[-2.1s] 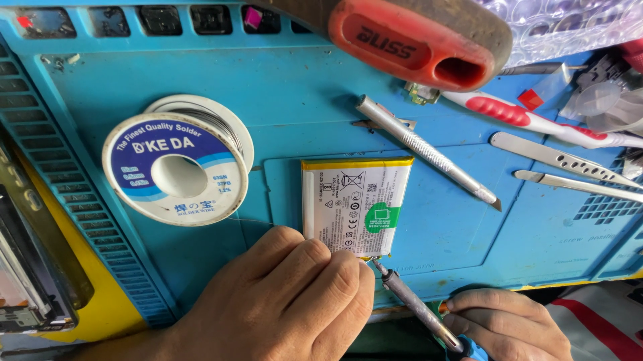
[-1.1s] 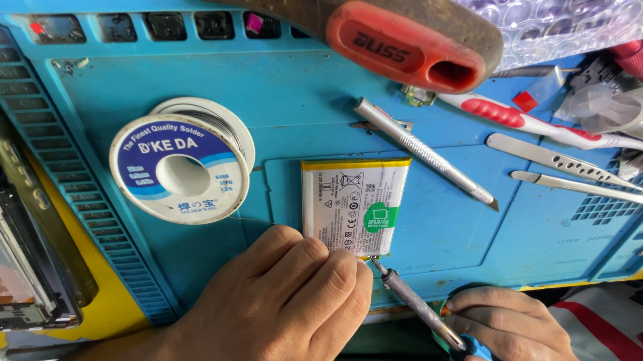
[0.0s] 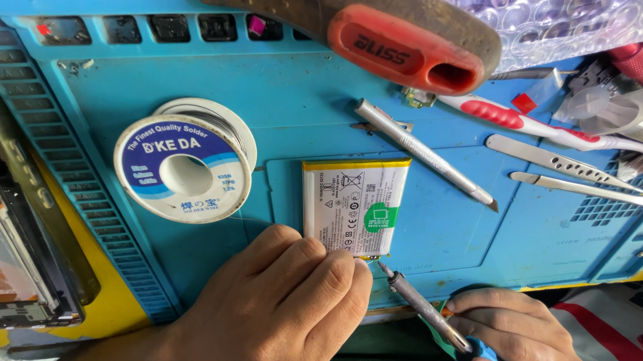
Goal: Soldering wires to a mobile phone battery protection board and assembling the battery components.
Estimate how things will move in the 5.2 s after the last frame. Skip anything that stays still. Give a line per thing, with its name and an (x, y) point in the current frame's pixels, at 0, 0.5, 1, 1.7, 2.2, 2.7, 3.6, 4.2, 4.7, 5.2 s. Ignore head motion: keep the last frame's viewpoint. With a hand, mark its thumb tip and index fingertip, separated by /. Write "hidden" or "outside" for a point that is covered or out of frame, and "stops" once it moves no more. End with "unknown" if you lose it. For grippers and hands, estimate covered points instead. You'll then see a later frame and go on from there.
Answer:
left hand: (363, 267)/(359, 277) (369, 266)/(358, 278) (375, 269)/(356, 283) (377, 272)/(357, 281) (374, 270)/(362, 280) (365, 271)/(355, 280) stops

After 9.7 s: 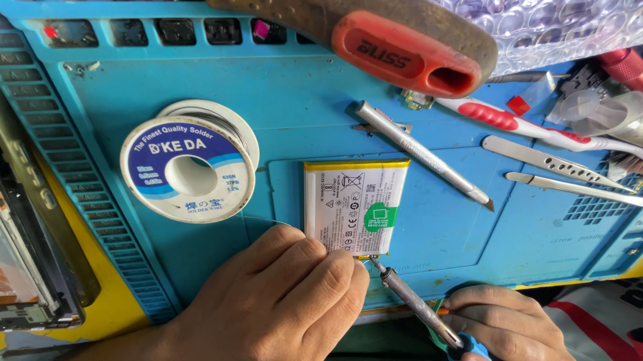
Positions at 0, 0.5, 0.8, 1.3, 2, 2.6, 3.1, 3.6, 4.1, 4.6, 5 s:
soldering iron with blue handle: (454, 341) (455, 342) (453, 341) (455, 341) (465, 341) outside outside outside outside outside outside
white phone battery with yellow edges: (355, 208) (355, 208) (355, 208) (355, 208) (355, 208) (364, 245) (365, 225) (359, 244) stops
strand of solder wire: (276, 222) (277, 221) (277, 221) (278, 221) (297, 231) hidden hidden (285, 267) stops
left hand: (367, 269)/(354, 279) (365, 269)/(353, 280) (366, 270)/(354, 280) (364, 267)/(351, 280) (350, 276)/(357, 276) (346, 316)/(354, 303) (346, 288)/(356, 220) (292, 321)/(296, 298) (328, 354)/(337, 354) unknown
right hand: (455, 347)/(447, 326) (454, 347)/(446, 326) (453, 349)/(447, 325) (456, 347)/(447, 324) (469, 348)/(455, 326) outside outside outside outside outside outside

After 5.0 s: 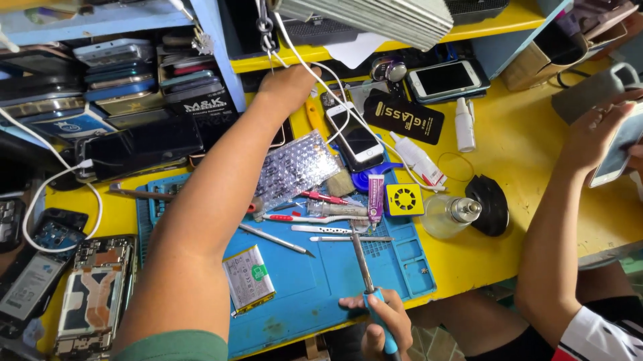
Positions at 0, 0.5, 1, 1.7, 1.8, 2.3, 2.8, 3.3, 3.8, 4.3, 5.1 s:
soldering iron with blue handle: (371, 292) (367, 296) (360, 305) outside outside (277, 351) (293, 348) (348, 322) (394, 331) (329, 308) outside
small spool of copper wire: hidden (293, 94) (258, 262) outside (233, 360) outside outside (222, 248) (216, 185) stops
left hand: (292, 92)/(306, 90) (297, 109)/(297, 92) (263, 279)/(273, 263) outside outside outside outside (217, 263)/(220, 242) (221, 265)/(222, 270) (217, 309)/(213, 311) outside
right hand: (376, 325)/(370, 296) (370, 333)/(369, 297) (339, 337)/(341, 331) outside outside outside outside (360, 354)/(341, 330) (403, 335)/(386, 344) (347, 305)/(329, 300) outside

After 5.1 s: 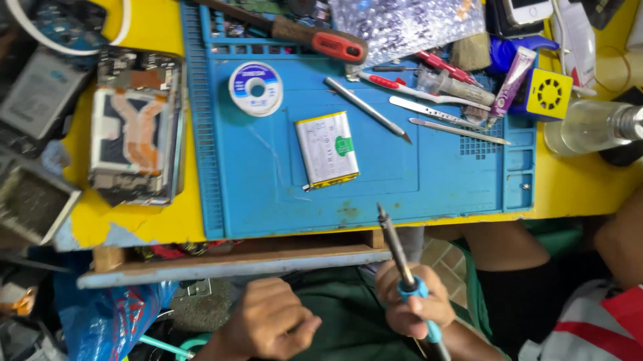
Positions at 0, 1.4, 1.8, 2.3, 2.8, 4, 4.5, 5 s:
soldering iron with blue handle: (410, 284) (211, 262) (308, 290) (348, 294) stops
silver craft knife: (368, 109) (368, 109) (366, 116) (449, 262) (409, 251) (409, 248) (412, 251) (409, 245)
left hand: (321, 315)/(304, 321) (227, 299)/(244, 274) (302, 304)/(316, 304) (342, 305)/(347, 311) (343, 306)/(348, 320) (344, 314)/(344, 313) (333, 309)/(341, 312) (339, 313)/(338, 307)
right hand: (416, 329)/(407, 301) (350, 286)/(341, 268) (396, 141)/(403, 132) (456, 263)/(455, 254) (425, 252)/(416, 246) (420, 248)/(416, 246) (423, 245)/(421, 243) (416, 247)/(416, 245)

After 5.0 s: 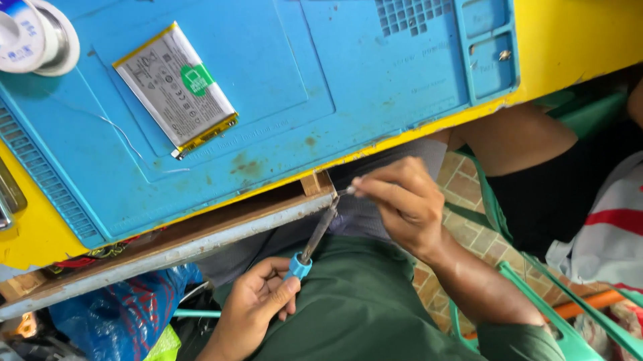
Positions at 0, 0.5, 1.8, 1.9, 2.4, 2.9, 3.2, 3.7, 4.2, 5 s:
soldering iron with blue handle: (303, 261) (305, 259) (305, 259) (305, 260) (304, 253) (300, 276) (197, 204) (290, 150) (333, 131) (285, 128)
strand of solder wire: (121, 131) (121, 131) (121, 131) (121, 131) (121, 131) (121, 131) (121, 131) (121, 131) (121, 131) (140, 127)
silver craft knife: (354, 190) (355, 198) (356, 185) (358, 195) (350, 196) (448, 173) outside (264, 130) (328, 91) outside
left hand: (297, 283)/(300, 274) (295, 280)/(306, 283) (298, 284)/(305, 270) (298, 285)/(303, 271) (300, 285)/(298, 271) (290, 302)/(293, 284) (222, 262)/(236, 213) (157, 197)/(159, 180) (127, 145)/(133, 137) (173, 131)/(166, 126)
right hand: (358, 191)/(355, 189) (368, 186)/(359, 187) (368, 186)/(357, 188) (371, 184)/(361, 183) (363, 194)/(358, 191) (456, 159)/(444, 158) (336, 28)/outside (311, 202)/(289, 166) (346, 160)/(335, 129) (301, 136)/(285, 112)

